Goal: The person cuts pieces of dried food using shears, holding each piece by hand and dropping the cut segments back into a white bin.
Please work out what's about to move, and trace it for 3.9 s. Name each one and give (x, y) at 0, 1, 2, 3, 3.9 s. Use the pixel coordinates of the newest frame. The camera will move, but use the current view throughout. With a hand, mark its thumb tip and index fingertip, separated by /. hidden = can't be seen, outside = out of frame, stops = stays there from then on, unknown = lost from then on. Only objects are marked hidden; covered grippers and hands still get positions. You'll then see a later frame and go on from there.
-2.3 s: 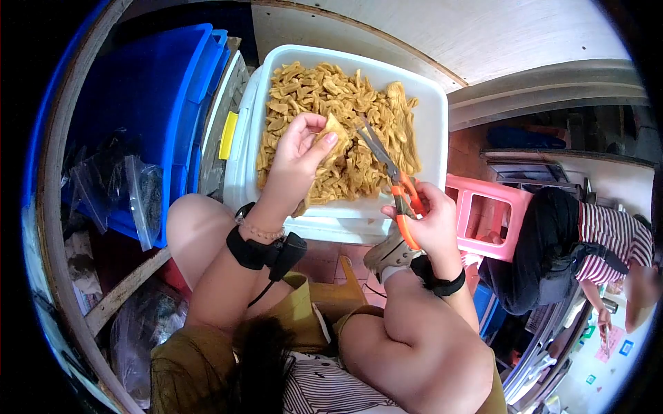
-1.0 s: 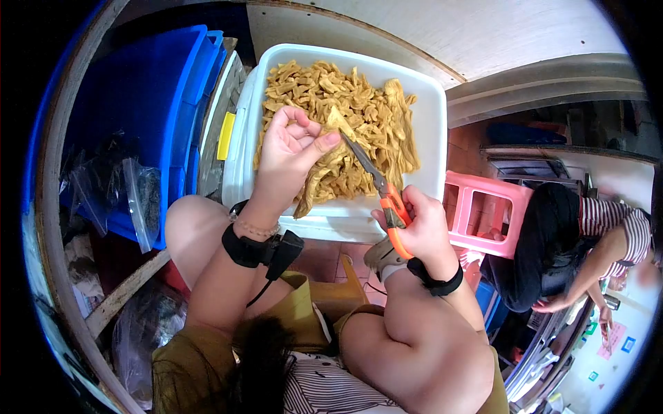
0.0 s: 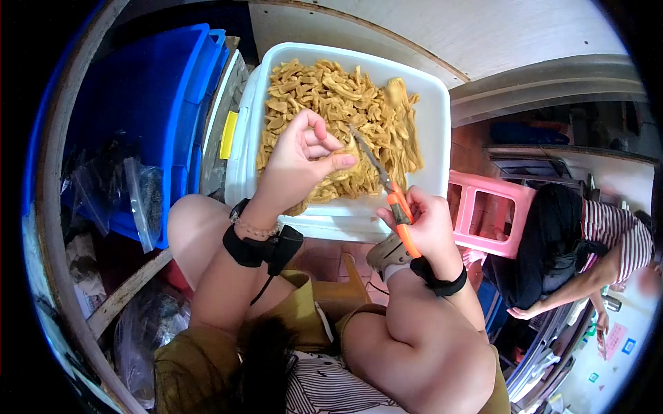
long strip of yellow dried food: (338, 164) (345, 136) (365, 164) (342, 145) (348, 160)
left hand: (351, 158)/(324, 136) (345, 134)/(357, 125) (360, 165)/(359, 158) (340, 140)/(351, 119) (343, 158)/(352, 123)

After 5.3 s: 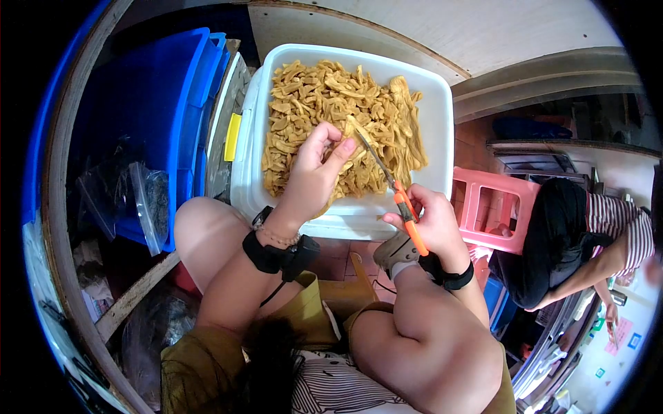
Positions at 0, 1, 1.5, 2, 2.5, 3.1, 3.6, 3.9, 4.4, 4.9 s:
long strip of yellow dried food: (348, 147) (352, 154) (343, 160) (343, 166) (339, 142) (343, 157) (335, 171) (332, 180) (338, 161) (346, 147)
left hand: (352, 138)/(345, 143) (357, 144)/(348, 147) (354, 155)/(350, 149) (353, 155)/(348, 150) (340, 129)/(339, 119) (359, 150)/(352, 141) (349, 149)/(343, 138) (356, 169)/(353, 150) (354, 154)/(348, 135) (345, 143)/(343, 135)
right hand: (386, 217)/(412, 207) (386, 211)/(413, 207) (388, 214)/(416, 206) (391, 213)/(414, 207) (387, 213)/(417, 203) (378, 217)/(408, 203) (389, 211)/(415, 204) (394, 210)/(417, 203) (405, 210)/(422, 205) (398, 201)/(418, 206)

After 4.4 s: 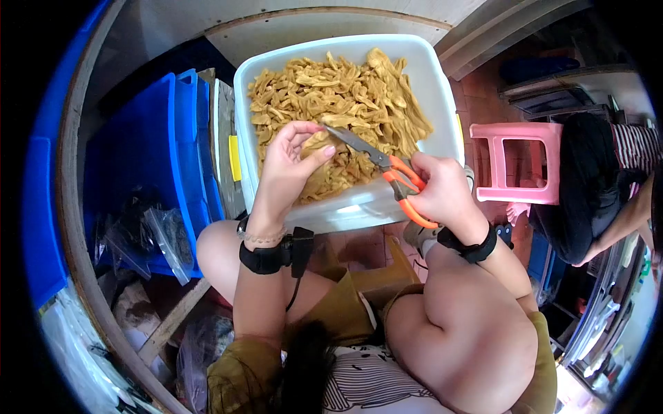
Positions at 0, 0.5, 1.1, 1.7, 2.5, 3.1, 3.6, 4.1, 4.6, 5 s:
long strip of yellow dried food: (319, 157) (325, 140) (314, 138) (317, 140) (333, 157) (327, 156) (320, 146) (324, 146) (325, 146) (309, 145)
left hand: (333, 145)/(322, 128) (321, 137)/(320, 128) (305, 124)/(310, 117) (307, 125)/(312, 117) (327, 133)/(329, 126) (324, 134)/(326, 128) (317, 132)/(317, 124) (319, 137)/(316, 130) (321, 139)/(317, 132) (304, 129)/(304, 121)
right hand: (408, 187)/(425, 178) (399, 179)/(423, 180) (384, 193)/(419, 176) (386, 200)/(415, 177) (382, 202)/(412, 176) (387, 193)/(408, 180) (390, 194)/(420, 181) (385, 206)/(412, 184) (385, 196)/(410, 184) (386, 199)/(417, 183)

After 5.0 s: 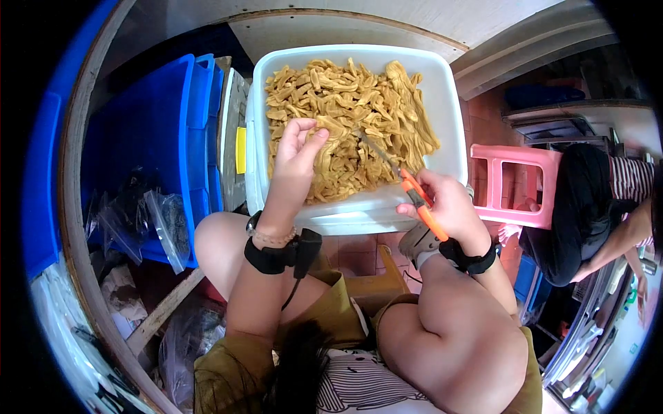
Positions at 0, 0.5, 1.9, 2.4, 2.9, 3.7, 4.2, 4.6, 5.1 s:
orange-handled shears: (401, 174) (395, 174) (397, 170) (391, 174) (391, 175) (395, 173) (393, 174) (397, 160) (436, 167)
long strip of yellow dried food: (327, 147) (350, 178) (336, 152) (351, 173) (357, 178) (341, 172) (339, 170) (354, 161) (371, 185)
left hand: (326, 130)/(325, 122) (358, 150)/(357, 142) (330, 132)/(326, 114) (359, 157)/(339, 138) (365, 165)/(339, 144) (344, 146)/(334, 127) (342, 145)/(314, 131) (353, 147)/(330, 135) (364, 148)/(372, 144)
right hand: (396, 207)/(424, 195) (387, 210)/(416, 182) (398, 206)/(431, 190) (392, 208)/(423, 191) (394, 198)/(426, 191) (397, 207)/(428, 186) (401, 201)/(431, 188) (410, 187)/(429, 186) (443, 179)/(448, 179)

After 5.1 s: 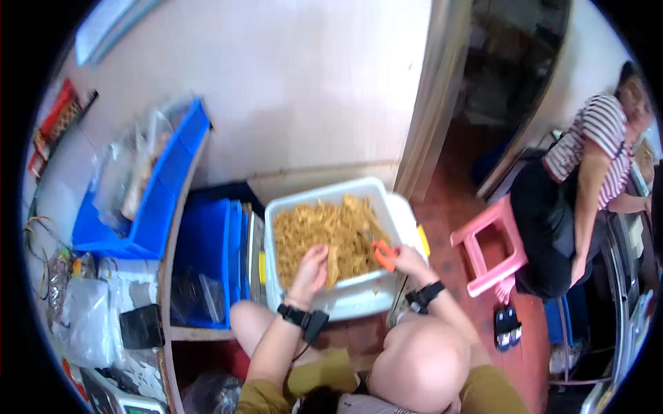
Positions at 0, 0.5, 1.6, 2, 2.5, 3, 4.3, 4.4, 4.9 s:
orange-handled shears: (379, 249) (389, 247) (497, 350) (492, 327) (500, 280) (370, 249) (386, 259) (378, 257) (374, 266)
long strip of yellow dried food: (331, 266) (310, 285) (258, 385) (272, 332) (222, 340) (211, 385) (340, 240) (339, 244) (330, 241)
left hand: (322, 244)/(328, 242) (301, 276)/(308, 270) (253, 385)/(242, 363) (266, 326)/(262, 296) (213, 332)/(208, 309) (199, 383)/(186, 360) (335, 232)/(335, 226) (335, 237)/(337, 232) (325, 237)/(319, 232)
right hand: (384, 255)/(393, 255) (388, 250)/(395, 252) (492, 359)/(496, 357) (490, 335)/(492, 334) (496, 295)/(484, 295) (358, 255)/(362, 259) (383, 275)/(393, 268) (379, 276)/(388, 267) (380, 286)/(382, 273)

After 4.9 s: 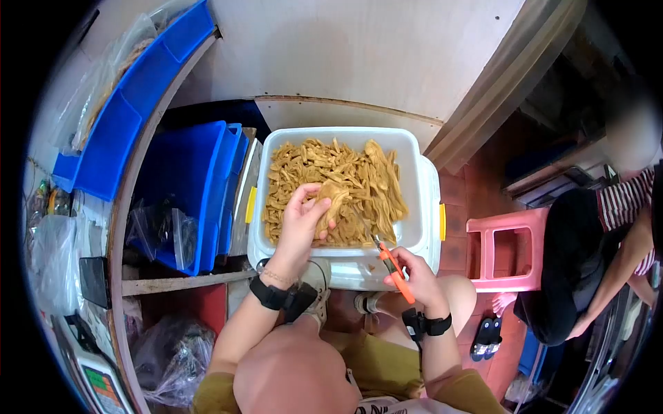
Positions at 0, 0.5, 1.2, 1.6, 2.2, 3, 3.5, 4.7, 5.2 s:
orange-handled shears: (381, 248) (383, 231) (379, 244) (381, 240) (377, 241) (389, 244) (379, 243) (380, 216) (362, 184)
long strip of yellow dried food: (333, 205) (357, 201) (361, 221) (356, 213) (341, 210) (342, 205) (342, 204) (338, 192) (336, 185)
left hand: (327, 198)/(322, 188) (359, 193)/(362, 194) (372, 218)/(372, 221) (364, 209)/(363, 215) (347, 193)/(347, 188) (346, 193)/(347, 187) (344, 191)/(345, 186) (341, 180)/(338, 173) (337, 173)/(338, 167)
right hand: (380, 277)/(388, 260) (377, 255)/(399, 248) (368, 267)/(385, 263) (371, 258)/(389, 266) (376, 262)/(387, 260) (405, 250)/(385, 245) (377, 255)/(382, 257) (384, 227)/(385, 243) (364, 189)/(365, 205)

